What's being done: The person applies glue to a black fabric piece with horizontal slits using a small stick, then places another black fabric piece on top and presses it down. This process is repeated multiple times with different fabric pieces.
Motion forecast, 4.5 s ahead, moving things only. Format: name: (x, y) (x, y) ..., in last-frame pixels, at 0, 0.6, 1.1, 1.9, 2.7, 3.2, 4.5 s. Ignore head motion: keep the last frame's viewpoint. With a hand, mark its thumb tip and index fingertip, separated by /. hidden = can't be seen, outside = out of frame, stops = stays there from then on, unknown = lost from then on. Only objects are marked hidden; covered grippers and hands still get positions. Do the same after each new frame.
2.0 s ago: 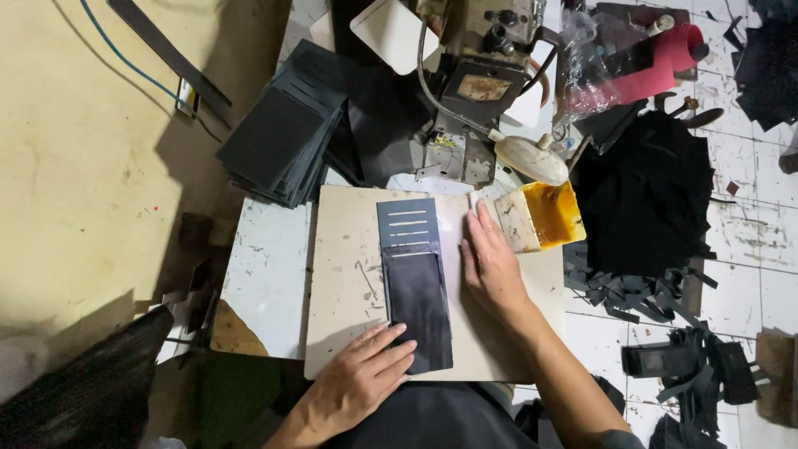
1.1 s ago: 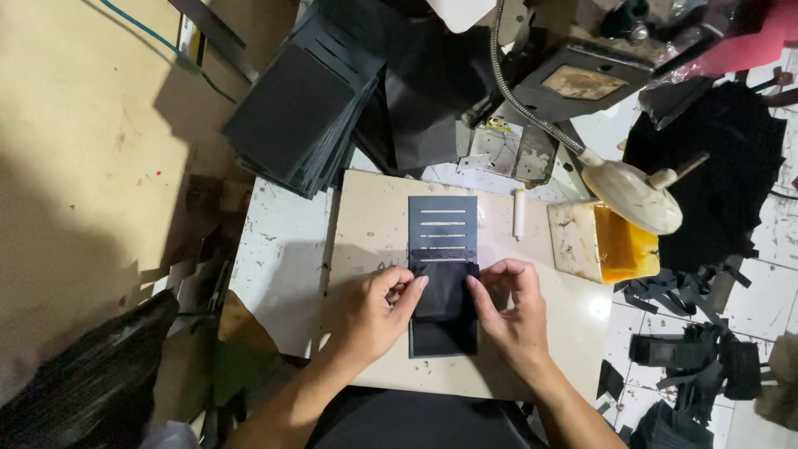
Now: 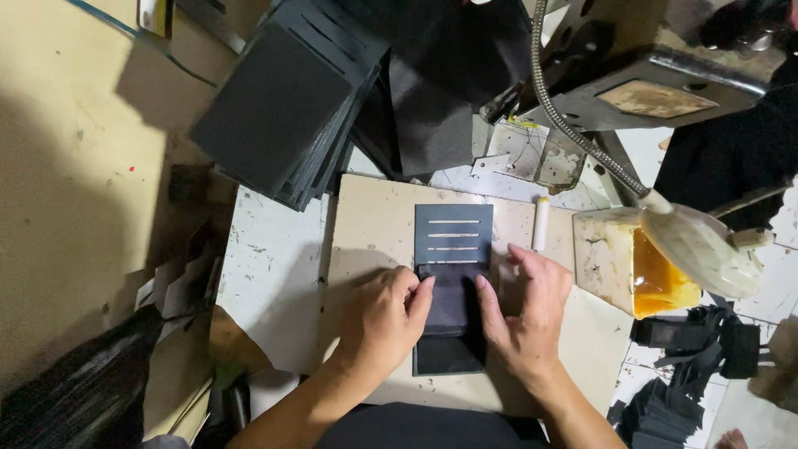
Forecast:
black fabric lining piece: (451, 299) (450, 301) (453, 301) (456, 302) (443, 301) (445, 305) (467, 318)
left hand: (425, 282)/(411, 298) (424, 285)/(409, 292) (439, 311)/(431, 272) (447, 308)/(444, 267) (400, 265)/(421, 265) (416, 273)/(429, 251) (424, 326)/(400, 263)
right hand: (480, 280)/(512, 245) (481, 268)/(526, 224) (482, 267)/(528, 223) (483, 264)/(537, 216) (425, 257)/(446, 213) (445, 292)/(498, 239) (577, 319)/(568, 260)

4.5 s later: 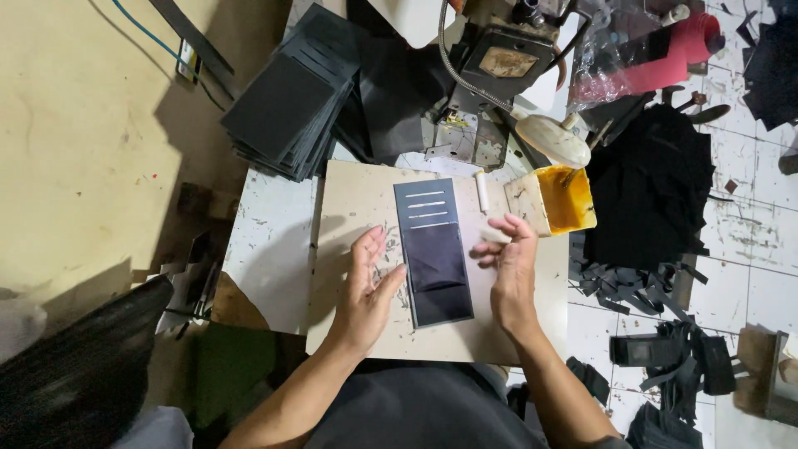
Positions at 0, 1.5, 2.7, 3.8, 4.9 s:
dark wallet panel with slits: (433, 251) (400, 270) (398, 269) (395, 263) (403, 263)
small white glue applicator stick: (481, 191) (559, 204) (572, 227) (440, 277) (441, 283)
black fabric lining piece: (436, 258) (403, 269) (402, 269) (397, 262) (405, 264)
left hand: (404, 265)/(380, 225) (400, 293)/(403, 261) (399, 287)/(397, 250) (397, 274)/(396, 247) (400, 263)/(394, 233)
right hand: (516, 241)/(504, 211) (566, 207)/(568, 190) (584, 226)/(577, 211) (446, 273)/(435, 265) (445, 281)/(435, 273)

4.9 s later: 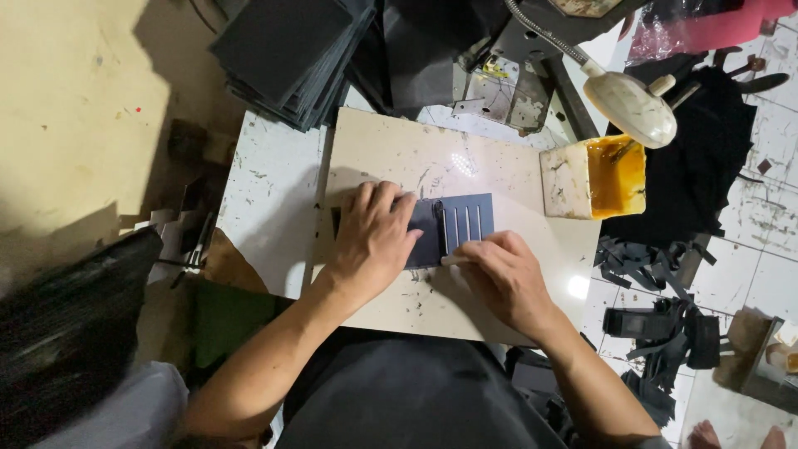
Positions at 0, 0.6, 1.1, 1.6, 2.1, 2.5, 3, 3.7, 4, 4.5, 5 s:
dark wallet panel with slits: (418, 233) (418, 234) (427, 245) (431, 231) (433, 230) (436, 221) (440, 228) (439, 220) (442, 235) stops
small white glue applicator stick: (459, 259) (530, 238) (605, 200) (525, 239) (475, 224) (493, 253) (435, 212) (465, 220) (526, 151) (518, 165) (521, 171)
black fabric lining piece: (420, 234) (414, 236) (425, 249) (429, 236) (430, 238) (437, 236) stops
black fabric lining piece: hidden hidden hidden hidden hidden hidden hidden hidden hidden (431, 79) (485, 265)
left hand: (415, 232)/(411, 199) (413, 235)/(403, 213) (417, 249)/(396, 192) (445, 311)/(454, 274) (442, 308)/(450, 281) (418, 263)/(429, 242) (397, 181)/(420, 146) (398, 173)/(418, 134) (400, 167)/(410, 125) (424, 85)/(424, 63) (466, 300)/(471, 260)
right hand: (463, 259)/(455, 249) (541, 243)/(539, 231) (614, 200)/(619, 187) (544, 245)/(542, 226) (485, 227)/(480, 211) (498, 251)/(494, 239) (438, 212)/(436, 200) (469, 225)/(465, 212) (519, 179)/(524, 156) (506, 211)/(519, 182) (489, 227)/(480, 227)

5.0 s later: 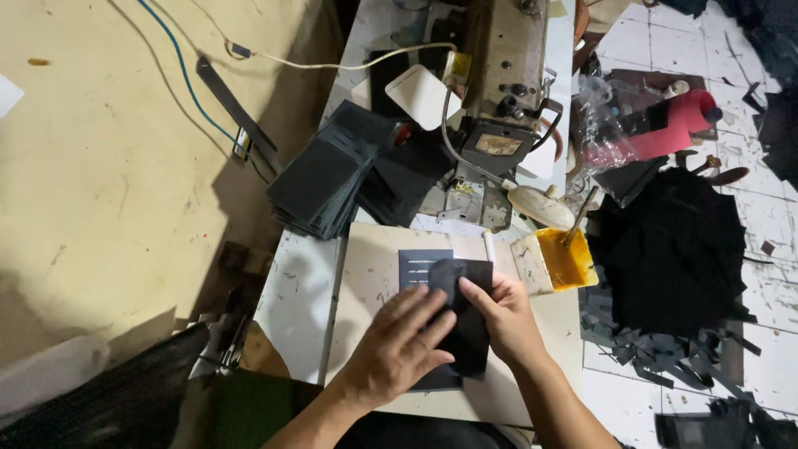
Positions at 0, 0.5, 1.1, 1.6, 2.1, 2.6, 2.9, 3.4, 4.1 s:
black fabric lining piece: (463, 318) (447, 356) (435, 339) (436, 332) (435, 333) (433, 332) (435, 331) (435, 329) (431, 335)
left hand: (448, 349)/(447, 313) (430, 330)/(423, 338) (415, 306)/(406, 317) (416, 302)/(405, 313) (415, 305)/(404, 316) (414, 306)/(402, 317) (409, 305)/(393, 309) (427, 326)/(419, 294) (396, 305)/(409, 282)
right hand: (465, 286)/(458, 288) (481, 324)/(473, 331) (460, 305)/(463, 307) (459, 302)/(465, 301) (457, 303)/(464, 303) (456, 302)/(456, 289) (460, 298)/(471, 276) (433, 285)/(462, 238) (441, 290)/(472, 243)

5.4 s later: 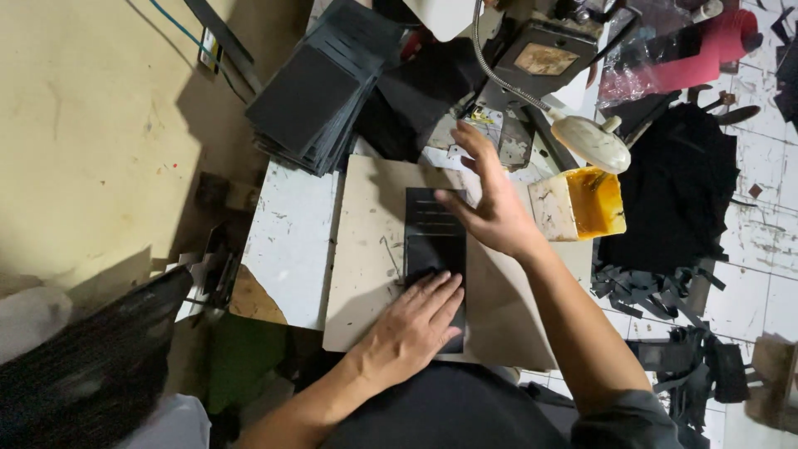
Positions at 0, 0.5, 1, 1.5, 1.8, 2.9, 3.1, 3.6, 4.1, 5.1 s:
dark wallet panel with slits: (435, 258) (435, 258) (435, 258) (438, 266) (461, 270) (423, 258) (419, 258) (416, 259) (416, 256) (412, 250)
small white glue applicator stick: (510, 177) (510, 177) (510, 177) (510, 177) (522, 193) (611, 204) (616, 202) (620, 213) (536, 264) (464, 238)
black fabric lining piece: (435, 287) (433, 280) (439, 286) (437, 297) (454, 302) (387, 260) (382, 260) (380, 262) (380, 259) (379, 255)
left hand: (459, 330)/(462, 288) (468, 368)/(466, 305) (383, 274)/(375, 239) (432, 255)/(420, 225) (442, 271)/(436, 236) (421, 266)/(424, 227) (424, 281)/(423, 244) (422, 283)/(419, 248) (431, 280)/(429, 250) (426, 269)/(428, 248)
right hand: (437, 198)/(446, 135) (461, 227)/(453, 170) (439, 238)/(448, 191) (488, 234)/(491, 202) (507, 224)/(509, 201) (609, 200)/(610, 182) (621, 200)/(622, 181) (626, 211)/(626, 192) (545, 264)/(545, 251) (467, 240)/(459, 230)

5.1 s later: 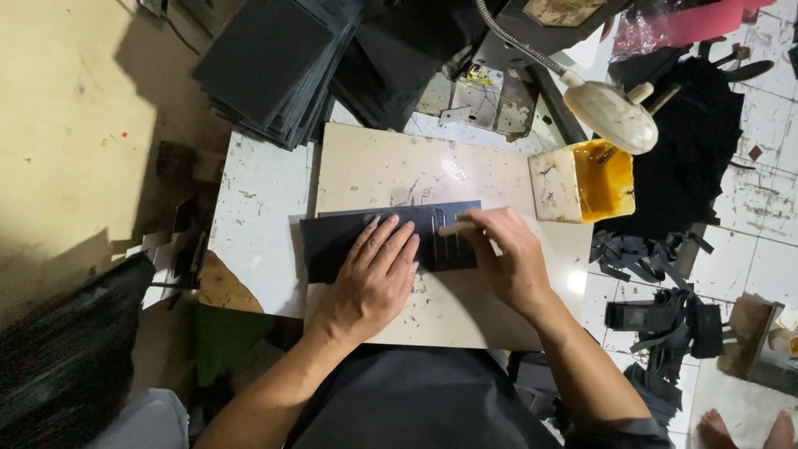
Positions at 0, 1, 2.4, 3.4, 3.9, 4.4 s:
dark wallet panel with slits: (400, 241) (402, 241) (428, 247) (422, 244) (425, 241) (424, 237)
small white glue applicator stick: (458, 228) (457, 264) (600, 216) (538, 275) (472, 206) (470, 258)
black fabric lining piece: (364, 244) (367, 245) (407, 255) (423, 282) (426, 276) (424, 271)
left hand: (416, 259)/(418, 237) (418, 259)/(420, 237) (415, 251)/(411, 235) (423, 289)/(425, 251) (431, 323)/(438, 289) (427, 318)/(435, 288)
right hand: (461, 228)/(452, 217) (461, 266)/(449, 258) (603, 223)/(607, 210) (553, 272)/(547, 260) (483, 208)/(474, 191) (478, 261)/(469, 245)

